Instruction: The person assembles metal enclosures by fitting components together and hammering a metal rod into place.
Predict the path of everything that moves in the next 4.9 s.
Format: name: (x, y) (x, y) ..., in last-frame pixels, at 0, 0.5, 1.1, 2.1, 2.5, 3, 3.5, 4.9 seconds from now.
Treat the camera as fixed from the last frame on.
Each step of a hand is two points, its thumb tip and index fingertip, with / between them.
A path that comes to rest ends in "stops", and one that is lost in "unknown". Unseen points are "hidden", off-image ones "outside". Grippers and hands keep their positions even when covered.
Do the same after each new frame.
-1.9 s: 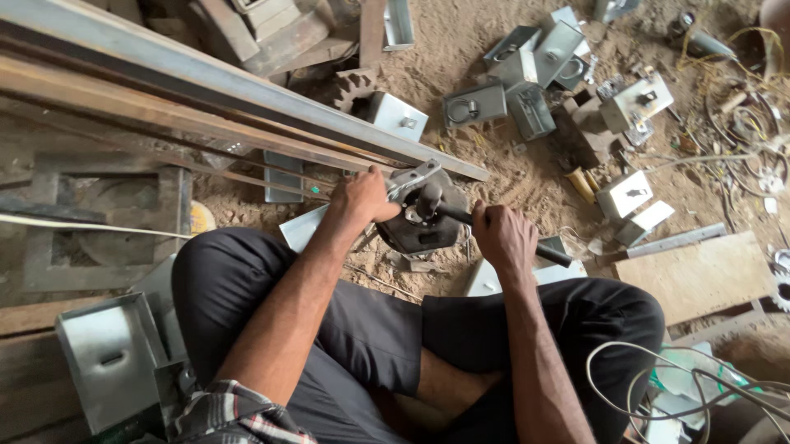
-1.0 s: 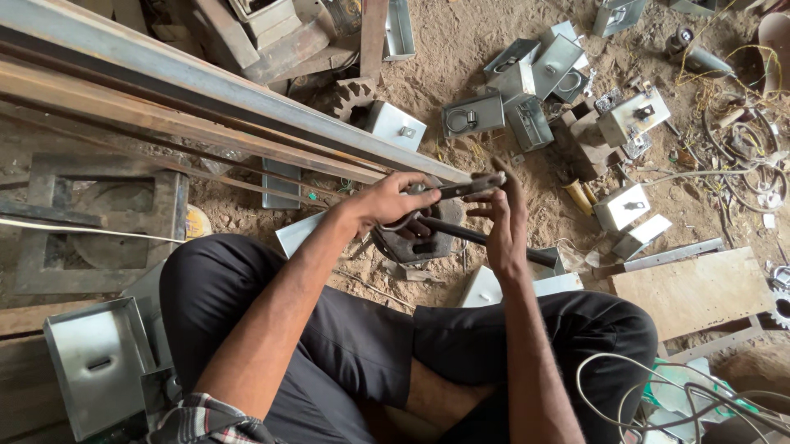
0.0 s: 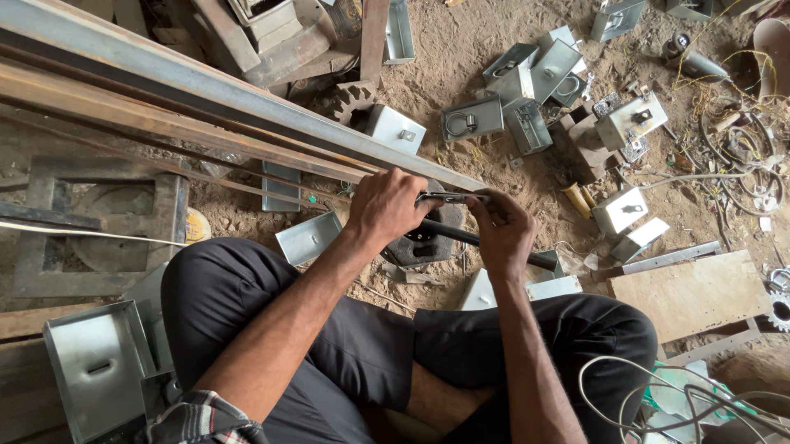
left hand: (440, 205)/(412, 200) (419, 206)/(406, 192) (438, 208)/(424, 198) (443, 210)/(414, 211) (431, 210)/(429, 194) (436, 213)/(433, 204) (436, 211)/(433, 199) (445, 211)/(438, 206)
right hand: (472, 202)/(481, 195) (461, 205)/(465, 198) (466, 203)/(471, 186) (469, 201)/(469, 199) (470, 198)/(463, 191) (460, 209)/(462, 198) (461, 209)/(465, 201) (464, 207)/(472, 198)

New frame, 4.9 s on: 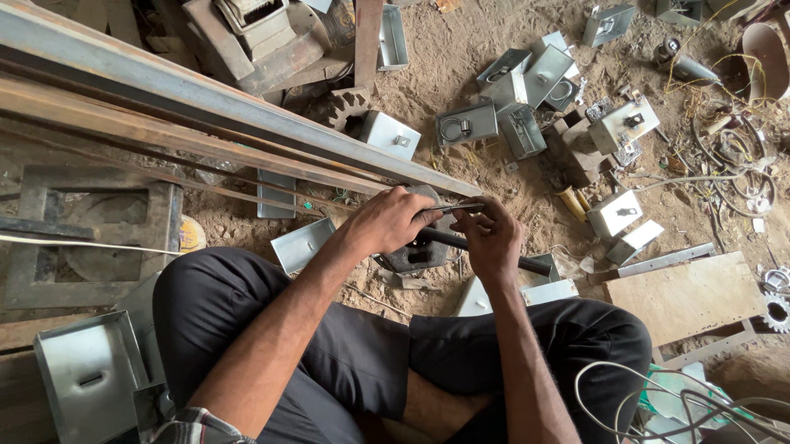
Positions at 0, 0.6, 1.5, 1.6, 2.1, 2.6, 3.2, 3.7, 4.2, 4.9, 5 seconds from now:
left hand: (440, 216)/(433, 211) (440, 215)/(426, 208) (422, 209)/(416, 212) (427, 215)/(414, 217) (424, 231)/(417, 190) (444, 217)/(436, 206) (439, 214)/(428, 219) (442, 223)/(439, 216) (441, 220)/(437, 217) (438, 216)/(428, 221) (439, 217)/(426, 223)
right hand: (458, 212)/(466, 202) (456, 216)/(458, 209) (452, 215)/(453, 209) (452, 211)/(453, 209) (450, 211)/(452, 192) (454, 214)/(456, 200) (451, 210)/(453, 206) (464, 209)/(458, 214) (464, 207)/(459, 211) (454, 212)/(454, 202) (452, 211)/(453, 203)

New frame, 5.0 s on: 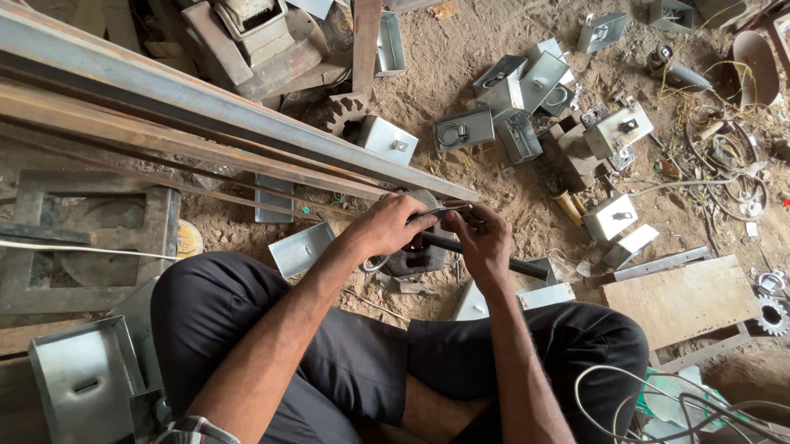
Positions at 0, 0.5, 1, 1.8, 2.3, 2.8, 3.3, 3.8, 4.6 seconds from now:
metal latch strip with ring: (425, 215) (420, 211) (413, 203) (417, 206) (414, 202) (420, 204) (412, 201) (409, 209) (418, 214)
small notched metal plate: (458, 208) (453, 211) (446, 210) (440, 214) (436, 208) (442, 201) (440, 190) (438, 186) (416, 159)
left hand: (436, 220)/(423, 227) (435, 212)/(420, 224) (434, 212)/(418, 190) (442, 231)/(431, 219) (443, 226)/(421, 203) (449, 214)/(425, 189) (433, 194)/(416, 177) (431, 189)/(433, 188) (413, 158)/(424, 167)
right hand: (449, 215)/(450, 207) (450, 216)/(454, 212) (442, 218)/(444, 210) (453, 211)/(444, 201) (453, 213)/(449, 188) (445, 215)/(431, 211) (421, 234)/(419, 210) (418, 236)/(406, 208) (418, 237)/(417, 230)

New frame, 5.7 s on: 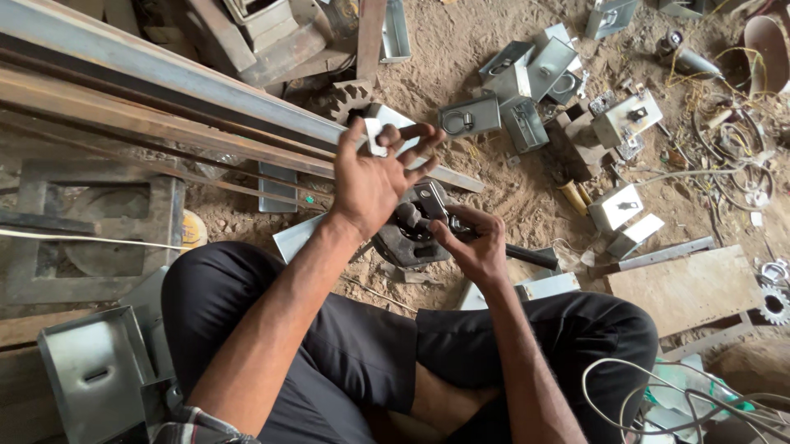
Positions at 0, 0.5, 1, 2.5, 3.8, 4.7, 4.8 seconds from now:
metal latch strip with ring: (432, 207) (428, 209) (425, 211) (460, 177) (445, 251) (473, 190) (473, 190)
left hand: (356, 119)/(380, 150) (340, 115)/(386, 152) (359, 120)/(402, 153) (155, 443)/(150, 432) outside outside outside
right hand: (433, 226)/(446, 207) (432, 231)/(440, 215) (430, 234)/(434, 218) (454, 210)/(463, 195) (448, 230)/(443, 213) (463, 242)/(444, 225) (463, 238)/(448, 227)

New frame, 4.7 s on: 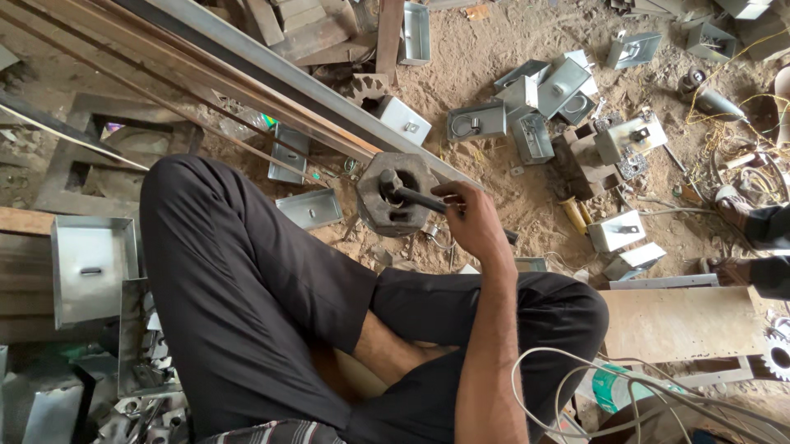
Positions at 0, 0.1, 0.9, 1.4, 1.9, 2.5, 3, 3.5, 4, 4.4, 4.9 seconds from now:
ball-peen hammer with black handle: (432, 205) (432, 205) (432, 205) (432, 205) (432, 205) (432, 205) (432, 205) (432, 205) (432, 205) (504, 181) (461, 201)
left hand: (199, 354)/(177, 353) (201, 351)/(179, 352) (438, 218)/(430, 166) (428, 230)/(446, 176) (380, 212)/(406, 144) (391, 218)/(429, 154) (400, 219)/(428, 155) (400, 219)/(431, 155) (404, 206)/(426, 154) (210, 230)/(208, 229) outside
right hand: (450, 206)/(435, 189) (450, 203)/(439, 192) (500, 187)/(498, 184) (482, 204)/(490, 209) (408, 188)/(441, 153) (425, 192)/(450, 168) (422, 199)/(448, 176) (426, 194)/(448, 173) (424, 197)/(444, 184) (475, 180)/(499, 175) (438, 195)/(457, 177)

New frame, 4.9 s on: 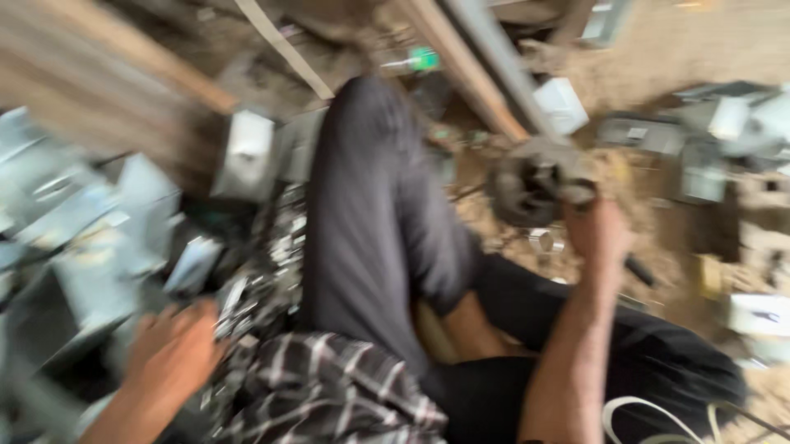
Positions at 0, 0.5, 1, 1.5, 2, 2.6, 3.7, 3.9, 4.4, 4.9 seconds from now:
ball-peen hammer with black handle: (592, 216) (556, 219) (580, 220) (580, 201) (564, 188) (569, 177) (576, 190) (568, 186) stops
metal latch strip with ring: hidden hidden (551, 189) (508, 162) (504, 155) (496, 158) (499, 145) (502, 140) (481, 146) (493, 139)
right hand: (567, 201)/(593, 190) (527, 210)/(560, 195) (566, 199)/(572, 208) (564, 195)/(578, 197) (553, 192)/(567, 171) (556, 187)/(572, 166) (554, 190)/(569, 170) (553, 190)/(570, 169) (550, 194)/(567, 171) (547, 193)/(565, 168)

